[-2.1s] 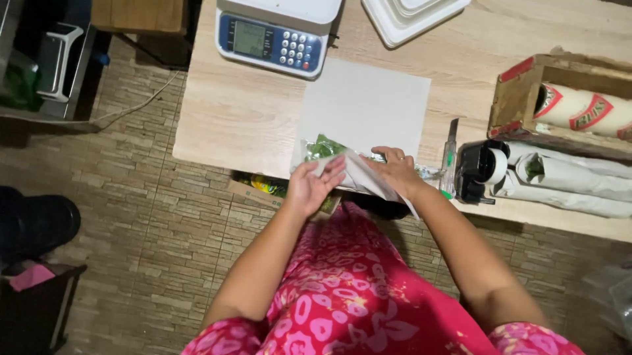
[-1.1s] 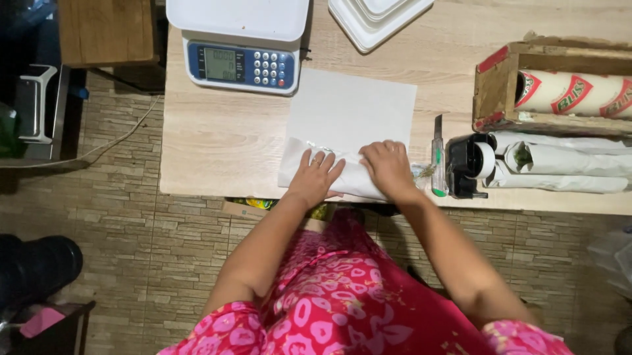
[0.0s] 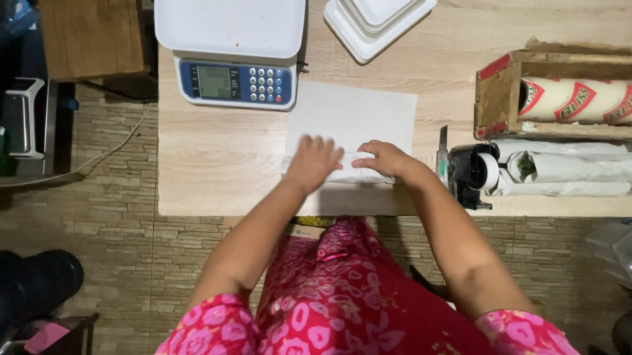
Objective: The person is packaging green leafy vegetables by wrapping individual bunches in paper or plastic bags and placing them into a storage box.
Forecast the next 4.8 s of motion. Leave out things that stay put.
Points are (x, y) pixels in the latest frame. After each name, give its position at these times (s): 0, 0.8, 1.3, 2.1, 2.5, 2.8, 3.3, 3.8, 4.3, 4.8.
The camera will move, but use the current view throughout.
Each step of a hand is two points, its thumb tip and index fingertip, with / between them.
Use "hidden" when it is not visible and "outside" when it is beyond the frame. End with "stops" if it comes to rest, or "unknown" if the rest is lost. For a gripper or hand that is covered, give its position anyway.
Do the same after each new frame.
white paper wrap around a bunch of greens: (351, 158) (338, 175) (342, 167) (351, 155) (350, 150) (330, 151) (404, 167) (474, 232) (470, 224) (485, 226)
left hand: (341, 166)/(339, 152) (334, 197)/(325, 182) (328, 186)/(334, 165) (347, 167)/(348, 150) (350, 157)/(337, 142) (342, 174)/(334, 164) (422, 202)/(409, 175) (451, 231)/(458, 220) (457, 228)/(464, 210) (460, 240)/(466, 219)
right hand: (352, 164)/(357, 158) (344, 199)/(353, 177) (346, 174)/(357, 168) (351, 172)/(362, 161) (355, 165)/(363, 145) (344, 167)/(354, 159) (416, 194)/(402, 191) (510, 219)/(528, 212) (488, 205)/(488, 206) (510, 309)/(506, 309)

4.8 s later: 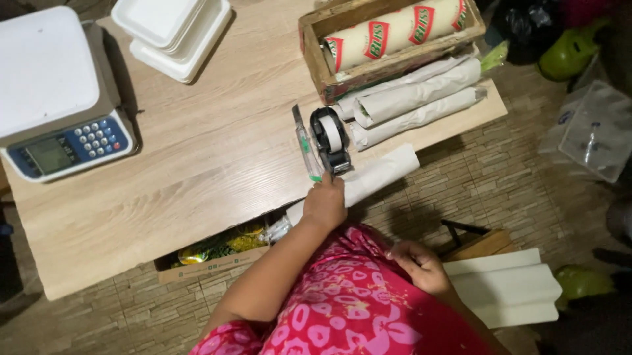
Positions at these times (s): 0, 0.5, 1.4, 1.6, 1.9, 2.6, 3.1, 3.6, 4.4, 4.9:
white paper wrap around a bunch of greens: (355, 184) (375, 202) (358, 204) (357, 206) (360, 226) (357, 218) (364, 259) (358, 310) (359, 273) (356, 272)
black plastic bag: hidden (331, 195) (331, 195) (331, 195) (331, 195) (331, 195) (331, 195) (331, 195) (331, 195) (339, 156)
left hand: (339, 208)/(337, 185) (365, 233)/(365, 219) (349, 227)/(345, 213) (343, 224)/(342, 213) (346, 239)/(342, 232) (338, 220)/(339, 212) (350, 247)/(351, 244) (357, 294)/(356, 289) (370, 253)/(382, 254) (356, 187)/(342, 175)
right hand: (397, 254)/(394, 256) (376, 214)/(372, 222) (358, 176)/(360, 162) (344, 176)/(345, 166) (347, 174)/(349, 163) (335, 182)/(336, 179) (352, 237)/(353, 232) (348, 300)/(352, 289) (353, 273)/(348, 271) unknown

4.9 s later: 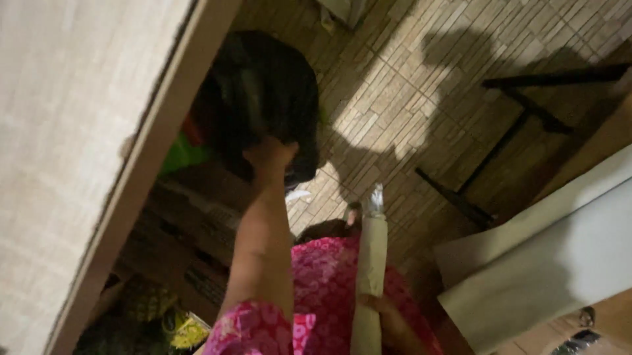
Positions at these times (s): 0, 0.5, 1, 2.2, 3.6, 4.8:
white paper wrap around a bunch of greens: (364, 330) (360, 322) outside outside hidden hidden
black plastic bag: (262, 104) (270, 141) (266, 178) (225, 261) hidden hidden
left hand: (303, 150)/(272, 141) (288, 201)/(273, 216) (262, 283)/(250, 279) outside unknown

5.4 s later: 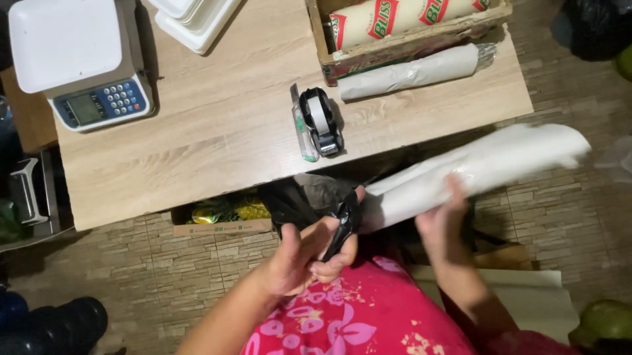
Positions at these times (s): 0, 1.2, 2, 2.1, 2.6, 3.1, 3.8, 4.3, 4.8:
black plastic bag: (321, 202) (357, 211) (380, 207) (387, 208) (411, 175) (386, 174) (386, 190) stops
left hand: (286, 228)/(365, 194) (289, 214)/(352, 194) (355, 187)/(380, 196) (384, 181)/(394, 185) (405, 160)/(394, 164) (364, 172)/(366, 172) outside outside/(319, 353) (307, 347)/(316, 349)
right hand: (443, 183)/(444, 178) (425, 119)/(442, 88) (392, 237)/(399, 221) (399, 244)/(404, 228) (405, 292)/(411, 283) outside outside outside outside

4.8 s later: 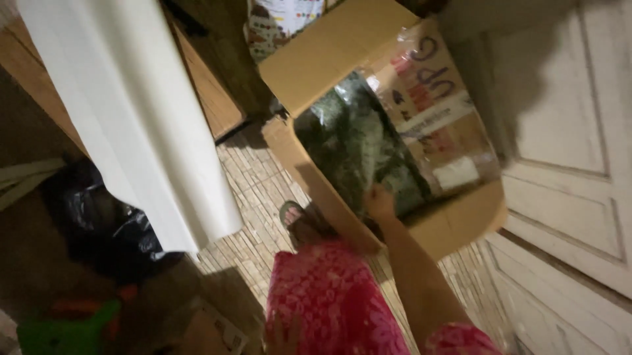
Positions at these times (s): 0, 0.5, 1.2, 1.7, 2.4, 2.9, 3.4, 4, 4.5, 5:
leafy greens in clear plastic bag: (363, 158) (365, 261) hidden hidden hidden hidden outside outside outside outside
left hand: (293, 329)/(295, 311) (294, 330)/(275, 299) unknown
right hand: (369, 189)/(369, 192) (389, 290)/(403, 296) unknown

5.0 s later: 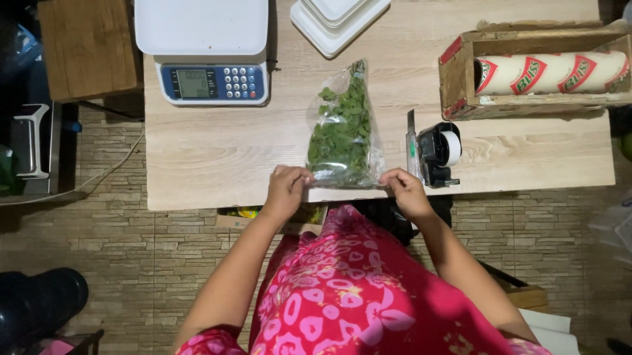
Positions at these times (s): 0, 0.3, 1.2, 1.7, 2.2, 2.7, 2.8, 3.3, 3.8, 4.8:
leafy greens in clear plastic bag: (342, 130) (347, 118) (344, 135) stops
left hand: (303, 177)/(310, 179) (320, 165)/(319, 149) (314, 184)/(303, 186) (328, 209)/(328, 191) (340, 207)/(356, 187) (348, 221)/(354, 188) stops
right hand: (391, 176)/(382, 174) (385, 171)/(389, 153) (359, 183)/(381, 185) (364, 186)/(380, 186) (373, 191)/(384, 193) (448, 174)/(452, 173) (447, 173)/(451, 173) (456, 181)/(458, 187) (439, 190)/(442, 190) (445, 170)/(459, 175)

